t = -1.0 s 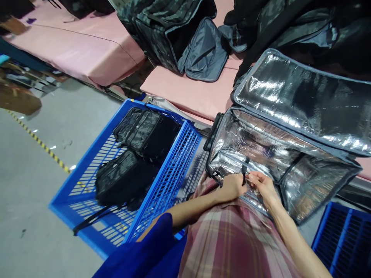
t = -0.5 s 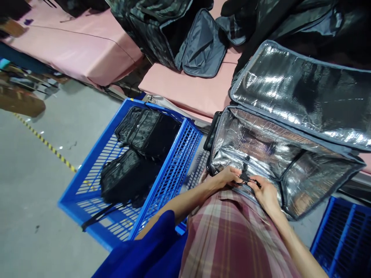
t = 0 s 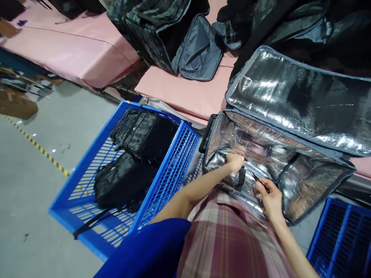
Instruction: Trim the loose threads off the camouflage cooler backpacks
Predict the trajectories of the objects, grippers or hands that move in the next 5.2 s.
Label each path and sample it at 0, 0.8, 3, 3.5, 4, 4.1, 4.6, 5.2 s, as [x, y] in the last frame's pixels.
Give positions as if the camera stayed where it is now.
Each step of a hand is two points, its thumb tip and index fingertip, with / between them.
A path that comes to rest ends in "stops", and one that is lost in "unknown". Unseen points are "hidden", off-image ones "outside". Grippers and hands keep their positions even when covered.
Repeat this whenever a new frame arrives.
camouflage cooler backpack with silver lining: [280, 144] [281, 146] [283, 144] [279, 144] [306, 145] [311, 147] [291, 135] [290, 146]
black thread snips: [259, 181] [269, 182] [307, 235] [294, 221] [278, 204] [267, 188] [274, 186] [256, 202]
right hand: [257, 182]/[256, 181] [267, 185]/[266, 182] [293, 223]/[296, 226] unknown

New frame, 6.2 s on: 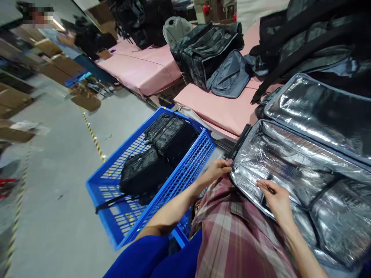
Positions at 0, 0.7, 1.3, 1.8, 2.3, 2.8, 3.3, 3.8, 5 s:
camouflage cooler backpack with silver lining: [307, 166] [295, 161] [299, 164] [297, 163] [297, 163] [296, 163] [296, 163] stops
black thread snips: [269, 188] [235, 176] [250, 169] [241, 171] [241, 170] [238, 170] [240, 171] [235, 175] [250, 173]
right hand: [258, 186]/[256, 184] [236, 175]/[234, 173] [243, 173]/[246, 166] [242, 173]/[242, 168] [243, 172]/[243, 169] [240, 173]/[241, 170] [243, 173]/[243, 170] [239, 176]/[238, 174] [244, 175]/[247, 170]

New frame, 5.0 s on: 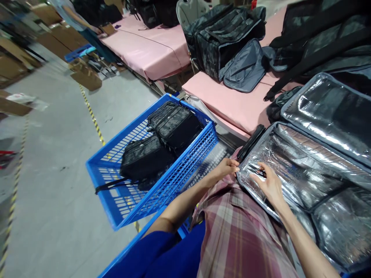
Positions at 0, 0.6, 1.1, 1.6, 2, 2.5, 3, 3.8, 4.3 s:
camouflage cooler backpack with silver lining: [310, 168] [309, 167] [323, 173] [328, 174] [329, 178] [340, 179] [341, 178] [335, 176] [335, 179]
black thread snips: [259, 171] [249, 170] [282, 182] outside outside outside [370, 184] outside outside
left hand: [241, 171]/[239, 172] [242, 171]/[239, 172] [246, 164]/[244, 157] [300, 134]/[297, 133] [338, 161]/[338, 165] [318, 160]/[328, 164] [332, 161]/[335, 161] [350, 163]/[340, 165] [354, 166]/[341, 166]
right hand: [253, 173]/[255, 168] [252, 173]/[251, 171] [277, 184]/[279, 179] outside outside outside [354, 169]/[340, 177] outside outside

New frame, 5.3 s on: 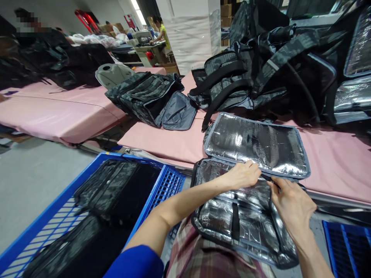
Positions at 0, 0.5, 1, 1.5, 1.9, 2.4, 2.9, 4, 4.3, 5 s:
camouflage cooler backpack with silver lining: [250, 185] [252, 185] [252, 184] [252, 185] [252, 195] [248, 192] [250, 186] stops
black thread snips: [269, 179] [263, 179] [279, 177] [254, 167] [251, 176] [256, 173] [256, 161] [266, 167] [269, 166] [264, 169]
left hand: [256, 174]/[253, 175] [249, 171]/[249, 172] [232, 163]/[231, 169] [226, 157]/[228, 157] [228, 164]/[228, 164] [230, 166]/[232, 166] [231, 164]/[232, 165] [255, 166]/[253, 169] stops
right hand: [272, 181]/[275, 178] [263, 179]/[267, 175] [273, 177]/[275, 168] [258, 164]/[254, 164] [262, 172]/[253, 168] [259, 173]/[250, 169] [249, 168]/[250, 169] [263, 168]/[261, 170] [270, 168]/[270, 162] [270, 170]/[269, 165]

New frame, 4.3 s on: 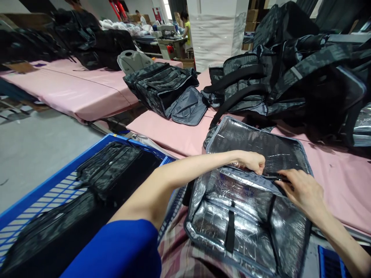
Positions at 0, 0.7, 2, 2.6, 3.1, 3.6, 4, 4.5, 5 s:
black thread snips: [276, 177] [270, 179] [272, 177] [264, 179] [250, 176] [240, 170] [235, 169] stops
left hand: [258, 175]/[256, 176] [259, 175]/[257, 177] [255, 174]/[257, 175] [225, 168]/[224, 168] [228, 171]/[228, 171] [224, 173]/[226, 173] [224, 174]/[225, 173] [224, 172]/[226, 172] [224, 169]/[225, 171]
right hand: [277, 179]/[277, 172] [277, 181]/[275, 176] [274, 180]/[272, 175] [260, 182]/[259, 176] [247, 177]/[248, 173] [241, 172]/[241, 169] [238, 169]/[236, 167] [235, 166]/[234, 166] [239, 168]/[238, 168]

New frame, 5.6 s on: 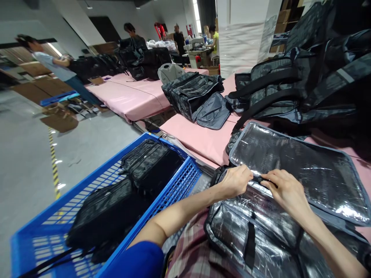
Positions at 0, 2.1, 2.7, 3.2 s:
camouflage cooler backpack with silver lining: [285, 206] [302, 206] [303, 239] [292, 235]
black thread snips: [261, 179] hidden [363, 124] [337, 132]
left hand: [250, 177]/[250, 180] [287, 113]/[287, 117] [285, 136]/[291, 135] [280, 140]/[288, 139]

